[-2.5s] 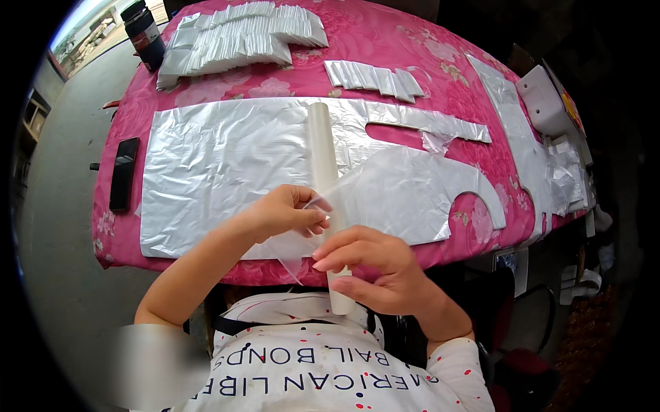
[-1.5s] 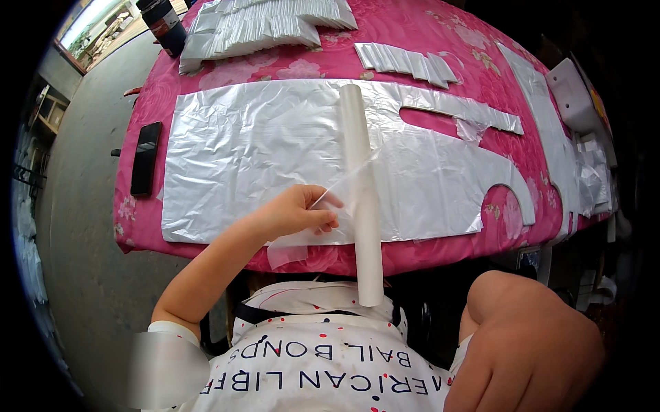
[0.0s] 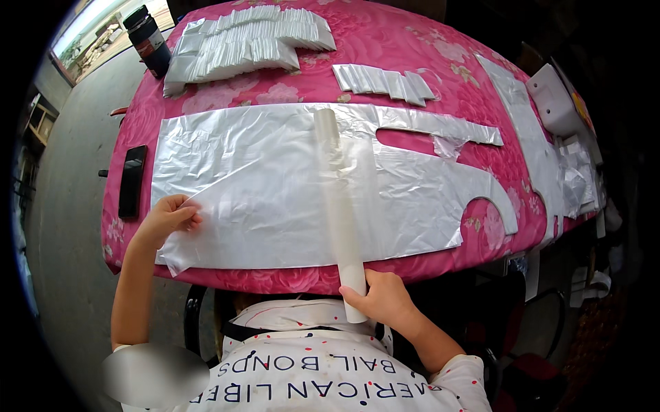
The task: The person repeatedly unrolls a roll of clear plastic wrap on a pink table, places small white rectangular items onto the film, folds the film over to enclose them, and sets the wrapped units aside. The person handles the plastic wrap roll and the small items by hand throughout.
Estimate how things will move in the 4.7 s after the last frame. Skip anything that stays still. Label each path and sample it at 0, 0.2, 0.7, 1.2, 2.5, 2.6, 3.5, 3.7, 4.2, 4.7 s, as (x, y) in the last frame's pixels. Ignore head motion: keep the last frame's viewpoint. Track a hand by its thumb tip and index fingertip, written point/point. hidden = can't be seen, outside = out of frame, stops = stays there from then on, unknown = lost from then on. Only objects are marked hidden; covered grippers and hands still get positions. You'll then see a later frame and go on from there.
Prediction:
white plastic tube roll: (341, 211) (358, 211) (373, 213) (368, 213) (374, 216) (374, 216) (368, 214) (356, 215) (229, 217) (184, 212)
thin translucent plastic bag: (278, 206) (274, 190) (286, 187) (289, 187) (281, 186) (278, 187) (281, 188) (277, 188) (237, 180) (194, 176)
left hand: (195, 209)/(199, 210) (175, 211)/(176, 211) (341, 217)/(343, 181) (353, 223)/(351, 187) (361, 218)/(358, 184) (359, 217)/(357, 183) (321, 112)/(343, 128) (296, 134)/(318, 149) (167, 256)/(186, 251) (189, 289)/(178, 272)
right hand: (341, 292)/(354, 286) (355, 289)/(364, 284) (368, 288)/(377, 287) (363, 175)/(377, 191) (223, 255)/(195, 218) (236, 250)/(209, 214) (380, 228)/(377, 201) (357, 241)/(349, 204) (247, 246)/(227, 216) (174, 235)/(159, 215)

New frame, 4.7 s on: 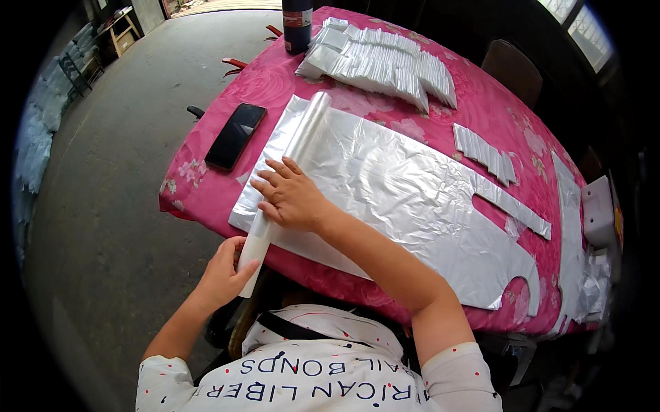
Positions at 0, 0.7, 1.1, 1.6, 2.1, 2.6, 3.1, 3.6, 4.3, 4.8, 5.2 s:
white plastic tube roll: (279, 190) (362, 186) (375, 203) (377, 223) (374, 222) (345, 260) (332, 271) (357, 290) (395, 237) (449, 220) (414, 255)
thin translucent plastic bag: (292, 160) (376, 152) (385, 168) (388, 197) (384, 195) (367, 235) (393, 228) (415, 226) (409, 214) (396, 227) (393, 219)
left hand: (255, 263)/(247, 241) (329, 286)/(331, 267) (345, 304)/(351, 286) (334, 293)/(363, 287) (361, 259)/(357, 263) (317, 293)/(315, 307) (301, 302)/(305, 311) (299, 299)/(301, 278) (373, 314)/(398, 276) (376, 315)/(401, 282) (373, 311)/(399, 285)
right hand: (265, 206)/(256, 180) (358, 161)/(361, 152) (383, 193)/(371, 170) (391, 197)/(389, 185) (375, 209)/(380, 200) (437, 194)/(432, 194) (455, 191)/(451, 194) (476, 180)/(475, 181) (451, 168)/(451, 165) (459, 248)/(467, 222) (436, 271)/(437, 246)

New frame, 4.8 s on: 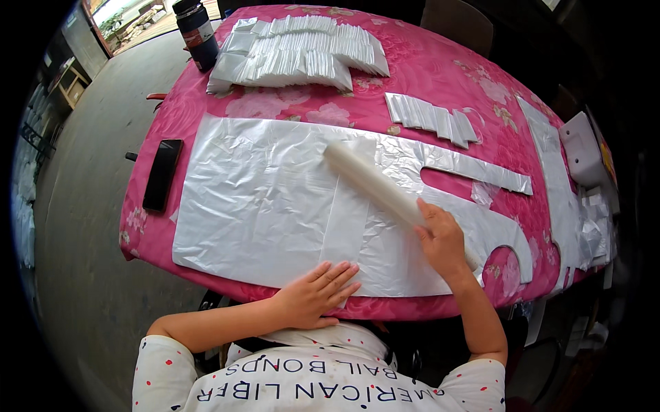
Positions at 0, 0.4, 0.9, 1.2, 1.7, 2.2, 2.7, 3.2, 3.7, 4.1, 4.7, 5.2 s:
white plastic tube roll: (400, 204) (363, 253) (358, 149) (354, 158) stops
thin translucent plastic bag: (348, 221) (346, 214) (344, 222) (342, 233) (343, 239) (350, 220) (348, 208) (348, 203) (343, 240) (346, 228) (344, 215) (341, 224)
left hand: (339, 321)/(356, 283) (336, 317)/(357, 285) (331, 314)/(352, 294) (317, 312)/(335, 299) (317, 297)/(339, 275) (333, 245)/(338, 220) (352, 259)/(344, 215) (338, 242)/(342, 207) (320, 272)/(337, 252) (327, 247)/(329, 225) (351, 240)/(352, 201) (362, 249)/(345, 193)
right hand: (417, 233)/(419, 203) (393, 266)/(384, 240) (373, 161)/(365, 139) (367, 223)/(349, 203) (357, 271)/(340, 253) (361, 240)/(358, 235) (357, 216)/(361, 230) (360, 234)/(353, 208) (357, 262)/(346, 253) (359, 238)/(362, 240) (355, 219)/(364, 235) (368, 248)/(380, 246)

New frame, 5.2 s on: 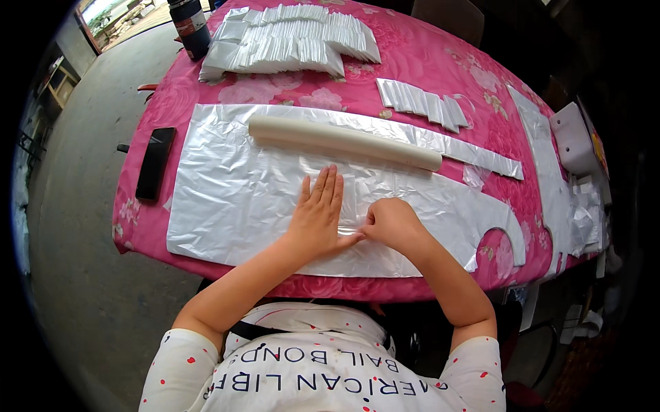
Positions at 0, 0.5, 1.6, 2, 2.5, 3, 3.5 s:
white plastic tube roll: (346, 141) (346, 141) (346, 141) (339, 142) (342, 187) (363, 202) (383, 217)
thin translucent plastic bag: (335, 206) (312, 198) (457, 116) stops
left hand: (356, 232)/(338, 176) (269, 307)/(278, 298) (291, 290)/(298, 288) (294, 278)/(304, 272) (362, 257)/(362, 211) unknown
right hand: (363, 230)/(374, 229) (281, 231)/(289, 188) (462, 120)/(471, 120) (408, 167)/(413, 144) (387, 268)/(386, 235) (509, 231)/(512, 224) (506, 227)/(510, 221)

